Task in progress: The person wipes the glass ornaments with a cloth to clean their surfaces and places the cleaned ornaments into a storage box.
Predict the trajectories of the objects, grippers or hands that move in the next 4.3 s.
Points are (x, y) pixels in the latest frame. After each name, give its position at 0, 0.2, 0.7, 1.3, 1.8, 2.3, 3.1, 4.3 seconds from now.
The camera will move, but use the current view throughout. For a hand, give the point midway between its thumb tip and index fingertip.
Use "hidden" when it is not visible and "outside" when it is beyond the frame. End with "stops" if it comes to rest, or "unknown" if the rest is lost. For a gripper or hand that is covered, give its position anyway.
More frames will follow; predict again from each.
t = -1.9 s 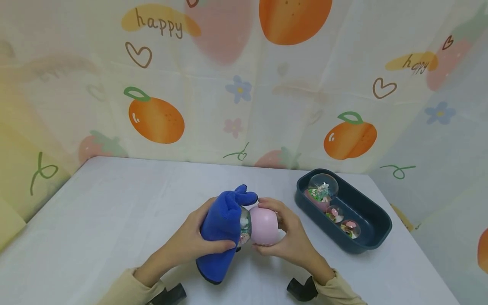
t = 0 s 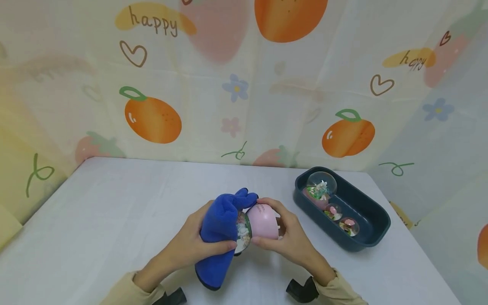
snow globe with pink base: (253, 225) (252, 225) (248, 231) (249, 228) (255, 222) (253, 227) (251, 235) (248, 237)
left hand: (229, 221) (230, 222) (222, 212) (221, 211) (225, 215) (232, 224) (231, 222) (225, 217)
right hand: (250, 218) (249, 220) (247, 229) (250, 224) (255, 216) (248, 223) (241, 236) (245, 239)

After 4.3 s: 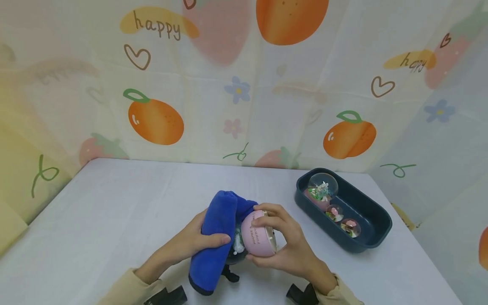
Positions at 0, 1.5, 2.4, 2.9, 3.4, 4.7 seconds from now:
blue cleaning cloth: (216, 235) (223, 241) (212, 238) (213, 228) hidden (222, 233)
snow globe with pink base: (249, 237) (253, 243) (246, 245) (247, 239) (250, 232) (260, 224)
left hand: (226, 217) (234, 231) (226, 220) (222, 212) unknown
right hand: (246, 238) (243, 239) (248, 245) (250, 240) (256, 232) (248, 223)

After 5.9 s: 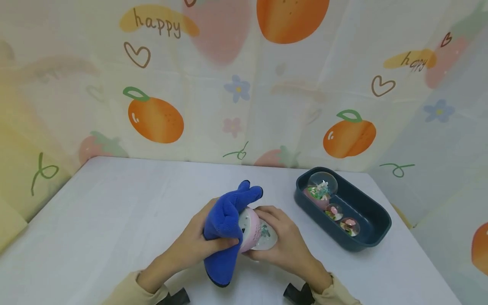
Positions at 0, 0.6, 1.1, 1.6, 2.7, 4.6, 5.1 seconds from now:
blue cleaning cloth: (224, 229) (218, 224) (218, 231) (213, 223) (220, 234) hidden (208, 229)
left hand: (230, 216) (221, 209) (226, 212) (217, 207) (230, 219) unknown
right hand: (243, 231) (244, 235) (243, 235) (249, 228) (244, 236) (249, 241) (251, 237)

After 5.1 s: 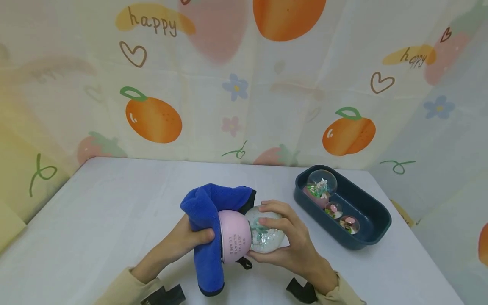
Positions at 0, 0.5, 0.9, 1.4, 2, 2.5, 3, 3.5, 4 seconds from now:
blue cleaning cloth: (207, 229) (209, 226) (211, 223) (218, 232) (219, 227) (220, 228) (217, 229) (231, 246) (236, 258)
snow globe with pink base: (251, 233) (257, 225) (254, 220) (264, 209) (303, 190) (358, 181) (368, 190) (360, 199) (354, 200)
right hand: (250, 237) (253, 220) (255, 219) (267, 215) (305, 188) (358, 173) (365, 178) (353, 189) (347, 195)

